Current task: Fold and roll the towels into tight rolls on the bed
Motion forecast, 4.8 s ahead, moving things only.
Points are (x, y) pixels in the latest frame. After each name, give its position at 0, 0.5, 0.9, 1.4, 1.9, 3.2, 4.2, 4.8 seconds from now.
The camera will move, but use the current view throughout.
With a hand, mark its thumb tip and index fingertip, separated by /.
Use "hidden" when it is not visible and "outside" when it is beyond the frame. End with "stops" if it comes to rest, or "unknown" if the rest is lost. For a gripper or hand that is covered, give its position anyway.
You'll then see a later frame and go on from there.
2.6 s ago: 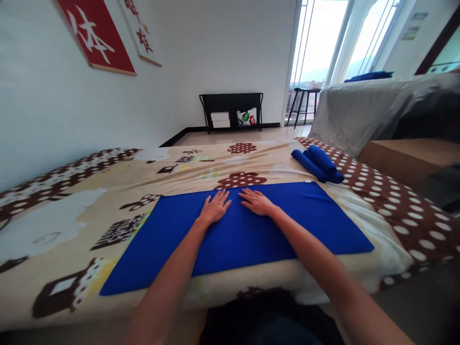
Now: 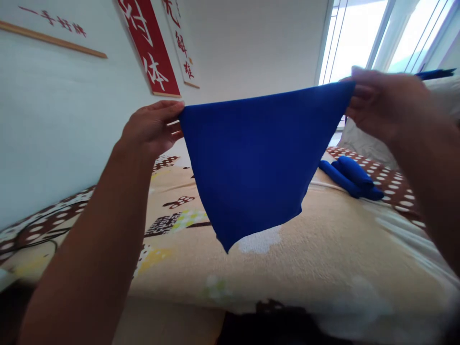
blue towel: (259, 163) (257, 153) (259, 146) (269, 168) (271, 150) (279, 222) (278, 224) (275, 227)
left hand: (187, 108)/(180, 105) (171, 95)/(167, 96) (176, 91)/(168, 103) (198, 120)/(193, 122) (200, 112)/(200, 108) (223, 259)/(229, 258) (272, 228)/(274, 211) (263, 199)/(265, 189)
right hand: (352, 73)/(356, 82) (337, 78)/(339, 79) (346, 59)/(342, 77) (341, 101)/(344, 102) (360, 90)/(358, 96) (361, 275)/(347, 268) (282, 228)/(277, 214) (279, 198)/(274, 194)

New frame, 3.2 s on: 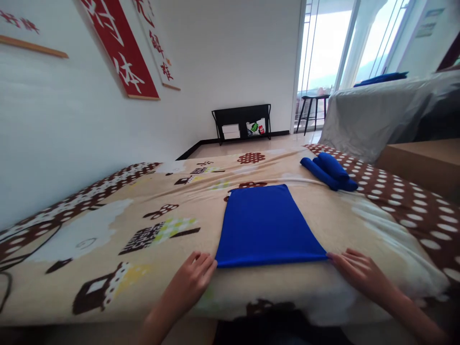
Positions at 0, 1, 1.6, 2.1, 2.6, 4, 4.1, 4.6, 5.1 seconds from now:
blue towel: (264, 223) (264, 225) (262, 228) (267, 235) (266, 234) (267, 220) (264, 223) (265, 229) (264, 230)
left hand: (209, 268)/(216, 265) (258, 230)/(259, 212) (249, 201)/(251, 191) (244, 194)/(241, 187) (242, 196)/(238, 190) (257, 251)/(267, 232) (269, 258)/(275, 237) (211, 283)/(223, 267) (208, 278)/(221, 273)
right hand: (342, 265)/(329, 260) (268, 228)/(263, 215) (265, 199)/(260, 195) (284, 190)/(285, 184) (279, 193)/(282, 187) (277, 247)/(270, 232) (271, 254)/(264, 238) (328, 271)/(317, 257) (335, 266)/(325, 259)

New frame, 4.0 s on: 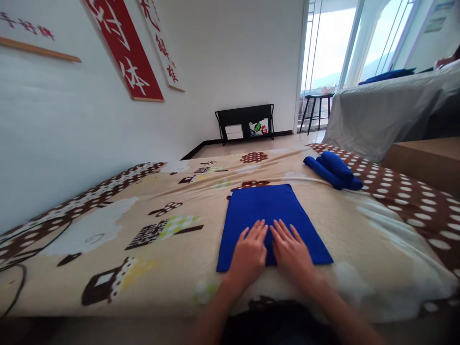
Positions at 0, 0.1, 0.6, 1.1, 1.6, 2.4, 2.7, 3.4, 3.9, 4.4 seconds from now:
blue towel: (267, 218) (265, 221) (265, 226) (264, 227) (266, 226) (265, 225) (265, 225) (266, 227) (266, 227) (265, 232)
left hand: (258, 249)/(267, 229) (269, 255)/(275, 234) (212, 279)/(223, 263) (209, 274)/(222, 270) (217, 265)/(223, 257) (236, 258)/(228, 262) (271, 274)/(278, 254) (225, 276)/(235, 258) (216, 267)/(226, 261) (215, 274)/(225, 273)
right hand: (278, 245)/(270, 229) (271, 252)/(264, 236) (329, 268)/(318, 254) (336, 263)/(326, 257) (324, 249)/(321, 249) (313, 253)/(322, 250) (313, 251)/(323, 250) (324, 271)/(312, 252) (326, 257)/(316, 250) (336, 265)/(322, 261)

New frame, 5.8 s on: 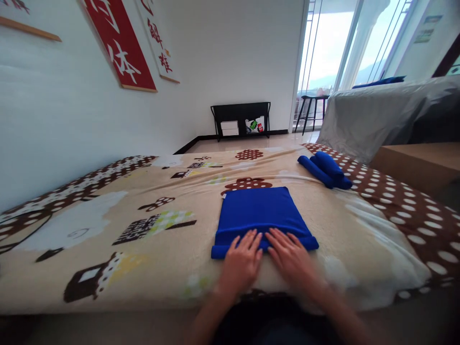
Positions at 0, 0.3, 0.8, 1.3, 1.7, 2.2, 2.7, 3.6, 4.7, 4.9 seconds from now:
blue towel: (260, 219) (261, 220) (261, 220) (261, 220) (261, 223) (260, 222) (261, 221) (261, 222) (259, 219) (260, 229)
left hand: (259, 253)/(262, 235) (233, 249)/(236, 234) (226, 242)/(226, 229) (218, 261)/(229, 249) (219, 251)/(227, 250) (249, 254)/(249, 237) (247, 243)/(245, 230) (252, 240)/(255, 227) (223, 248)/(231, 243) (223, 252)/(229, 249)
right hand: (273, 250)/(267, 236) (296, 242)/(294, 227) (300, 234)/(298, 221) (316, 252)/(304, 244) (309, 241)/(306, 244) (285, 249)/(280, 234) (282, 237)/(279, 226) (280, 237)/(275, 226) (304, 238)/(300, 239) (306, 241)/(304, 245)

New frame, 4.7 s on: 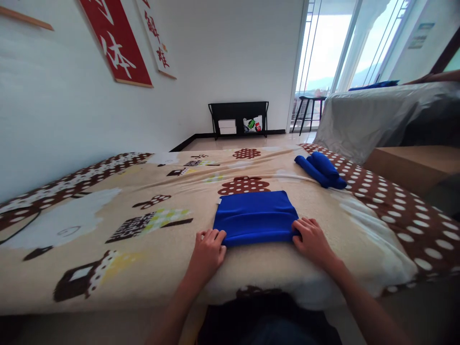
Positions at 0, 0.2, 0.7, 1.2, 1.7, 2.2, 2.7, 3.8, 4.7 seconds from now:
blue towel: (256, 218) (257, 227) (257, 223) (258, 223) (258, 222) (257, 219) (256, 231) stops
left hand: (220, 245)/(227, 241) (219, 249)/(226, 247) (235, 243)/(234, 231) (230, 236)/(229, 227) (229, 230)/(229, 222) (222, 243)/(230, 233) (226, 247)/(234, 241) (213, 221)/(213, 217) (216, 211)/(217, 209)
right hand: (299, 236)/(295, 237) (301, 239)/(299, 243) (290, 233)/(287, 224) (293, 226)/(292, 219) (293, 222)/(291, 215) (294, 234)/(287, 229) (292, 239)/(284, 237) (292, 207)/(291, 206) (287, 201)/(286, 198)

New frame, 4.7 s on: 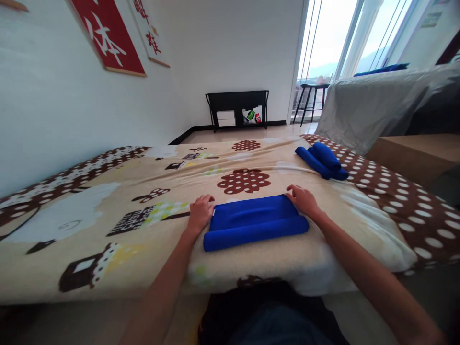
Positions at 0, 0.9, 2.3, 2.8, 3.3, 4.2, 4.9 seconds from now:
blue towel: (254, 222) (256, 221) (255, 222) (255, 222) (252, 210) (263, 187) (276, 191)
left hand: (215, 204)/(217, 202) (217, 253)/(228, 237) (246, 225)/(247, 214) (218, 245)/(227, 229) (248, 221)/(251, 204) (234, 207)/(232, 199) (274, 248)/(272, 233)
right hand: (287, 193)/(286, 190) (303, 234)/(291, 224) (263, 224)/(263, 213) (294, 229)/(284, 220) (265, 220)/(254, 204) (286, 178)/(285, 168) (264, 167)/(276, 152)

